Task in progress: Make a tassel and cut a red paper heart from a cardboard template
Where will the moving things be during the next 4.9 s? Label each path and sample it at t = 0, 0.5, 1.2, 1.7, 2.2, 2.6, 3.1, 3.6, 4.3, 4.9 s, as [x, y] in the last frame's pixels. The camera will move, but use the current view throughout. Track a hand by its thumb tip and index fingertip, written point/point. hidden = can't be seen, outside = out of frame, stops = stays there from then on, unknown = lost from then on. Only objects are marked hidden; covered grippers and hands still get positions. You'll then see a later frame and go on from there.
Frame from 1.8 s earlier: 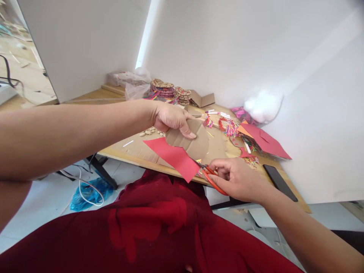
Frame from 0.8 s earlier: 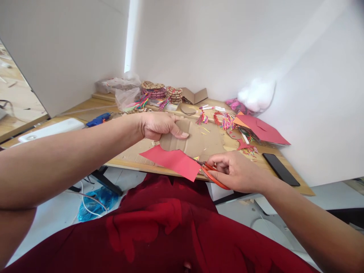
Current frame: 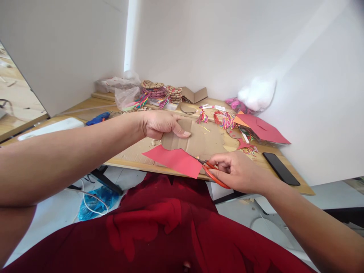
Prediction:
orange-handled scissors: [209, 169] [209, 168] [209, 167] [208, 159] [208, 148] [210, 142] [208, 137] [205, 137] [212, 132] [206, 124]
cardboard heart with red paper backing: [177, 136] [177, 136] [178, 135] [178, 128] [185, 122] [191, 120] [191, 120] [190, 119] [187, 117] [188, 121]
red paper offcut: [175, 161] [175, 160] [176, 160] [175, 153] [180, 146] [186, 142] [187, 141] [178, 149] stops
left hand: [192, 138]/[199, 134] [193, 138]/[201, 133] [194, 136]/[202, 132] [194, 131]/[201, 127] [197, 122]/[204, 120] [202, 120]/[206, 119] [200, 119]/[205, 119] [198, 119]/[203, 121] [189, 114]/[193, 113] [188, 121]/[190, 117]
right hand: [207, 171]/[215, 178] [205, 170]/[214, 177] [206, 168]/[218, 175] [203, 162]/[212, 167] [205, 149]/[211, 155] [208, 139]/[213, 146] [205, 136]/[211, 140] [203, 135]/[208, 140] [204, 133]/[208, 136] [199, 120]/[199, 127]

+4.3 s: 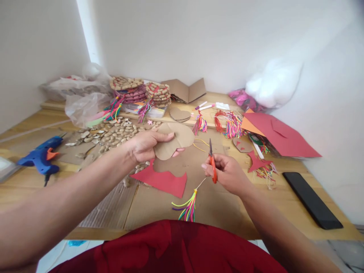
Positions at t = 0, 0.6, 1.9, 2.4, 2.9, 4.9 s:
orange-handled scissors: [213, 162] [203, 161] [214, 169] stops
cardboard heart with red paper backing: [173, 140] [172, 155] [139, 149] [134, 152] [153, 171] hidden
red paper offcut: [162, 181] [162, 181] [162, 181] [162, 179] [214, 141] [277, 134]
left hand: [175, 136]/[182, 130] [173, 153]/[178, 142] [141, 149]/[144, 138] [140, 158]/[148, 143] [150, 178]/[162, 171] unknown
right hand: [200, 168]/[207, 169] [189, 160]/[191, 165] [187, 178]/[188, 171] [174, 183]/[176, 180] [224, 154]/[227, 156] [289, 144]/[288, 139]

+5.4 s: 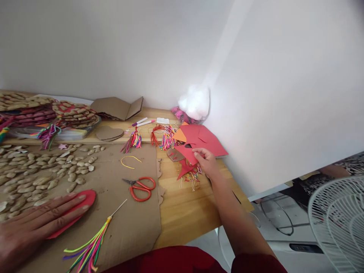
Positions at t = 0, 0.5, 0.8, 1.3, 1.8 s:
red paper offcut: [188, 153] [181, 168] [195, 169] [178, 183] [177, 181]
right hand: [195, 153]/[193, 152] [189, 171]/[190, 169] [199, 167]/[200, 164] [176, 197]/[182, 186] [175, 195]/[178, 185]

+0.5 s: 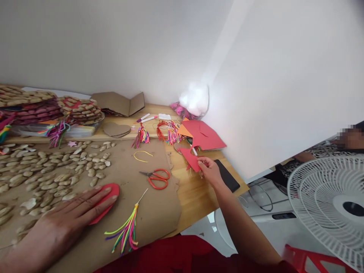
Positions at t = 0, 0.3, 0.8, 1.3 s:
red paper offcut: [191, 159] [205, 159] [191, 171] [190, 171]
right hand: [199, 161]/[198, 160] [209, 157]/[207, 155] [190, 184]/[193, 175] [189, 182]/[189, 174]

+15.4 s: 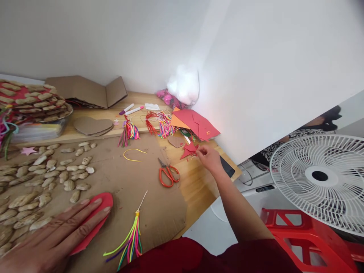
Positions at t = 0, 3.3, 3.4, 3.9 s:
small yellow string loop: [208, 133] [204, 142] [215, 151] [197, 149]
right hand: [198, 152]/[197, 152] [208, 139]/[206, 141] [209, 139]/[206, 142] [200, 138]/[201, 139]

